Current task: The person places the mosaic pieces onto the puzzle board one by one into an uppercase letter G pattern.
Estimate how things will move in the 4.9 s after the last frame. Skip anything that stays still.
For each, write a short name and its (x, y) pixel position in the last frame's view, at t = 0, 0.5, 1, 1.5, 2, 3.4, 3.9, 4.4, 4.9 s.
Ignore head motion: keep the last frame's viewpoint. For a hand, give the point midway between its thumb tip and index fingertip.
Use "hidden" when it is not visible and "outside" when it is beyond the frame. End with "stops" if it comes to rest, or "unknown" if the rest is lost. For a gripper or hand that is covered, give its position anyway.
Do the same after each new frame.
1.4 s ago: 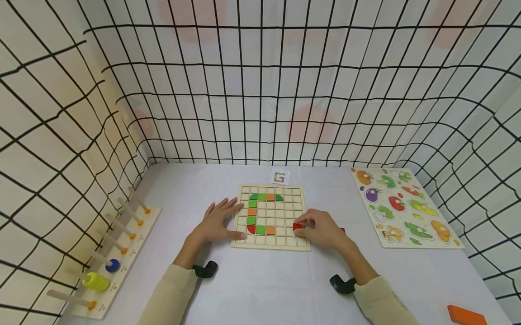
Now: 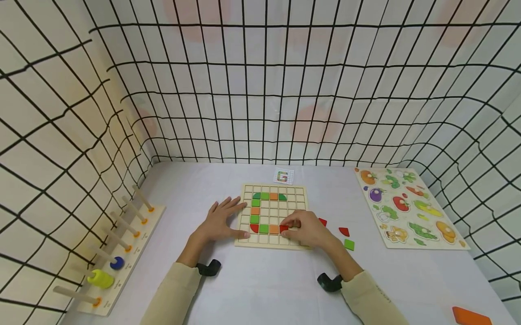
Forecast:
green square mosaic piece: (349, 245) (349, 245) (349, 245) hidden hidden (347, 242) (342, 234) (327, 225) (311, 219)
right hand: (284, 230) (284, 230) (291, 226) (307, 227) (331, 231) (351, 243) (345, 236) (332, 227) (315, 222)

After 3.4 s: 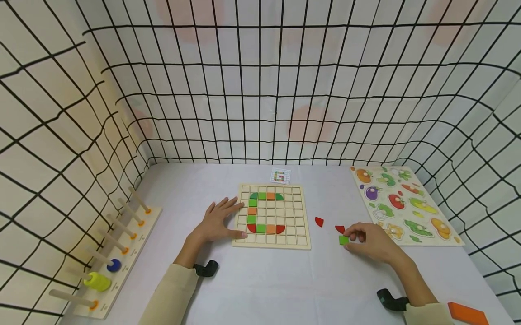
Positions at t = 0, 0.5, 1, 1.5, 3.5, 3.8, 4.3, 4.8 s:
green square mosaic piece: (344, 240) (338, 233) (324, 223) (308, 218) (280, 220) stops
right hand: (348, 241) (342, 234) (328, 226) (312, 221) (284, 221) (285, 221) (294, 217) (314, 217)

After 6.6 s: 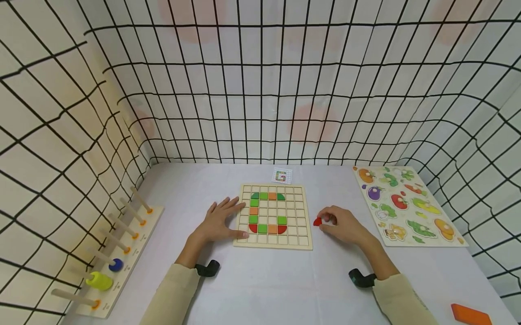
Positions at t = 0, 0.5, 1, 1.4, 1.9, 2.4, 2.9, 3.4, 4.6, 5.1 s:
red quarter-circle mosaic piece: (317, 222) (316, 224) (313, 223) (312, 216) (302, 209) (287, 208) (281, 209) stops
right hand: (323, 223) (319, 225) (317, 225) (315, 219) (305, 212) (289, 210) (283, 211) (284, 212) (315, 215) (335, 219)

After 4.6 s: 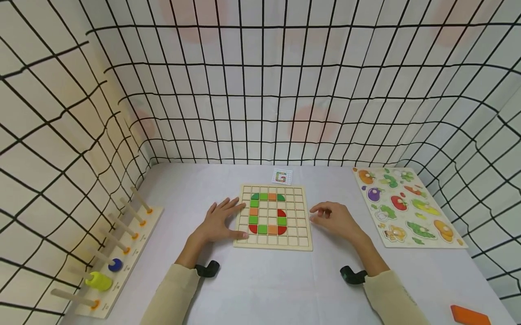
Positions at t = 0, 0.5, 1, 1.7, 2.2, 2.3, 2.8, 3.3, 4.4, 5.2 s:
red quarter-circle mosaic piece: (342, 230) (342, 230) (342, 230) (343, 230) (334, 227) (331, 227) (331, 228) (329, 225) (309, 215) (283, 209)
right hand: (314, 216) (335, 220) (348, 223) (347, 225) (339, 227) (336, 228) (334, 229) (333, 226) (314, 216) (288, 210)

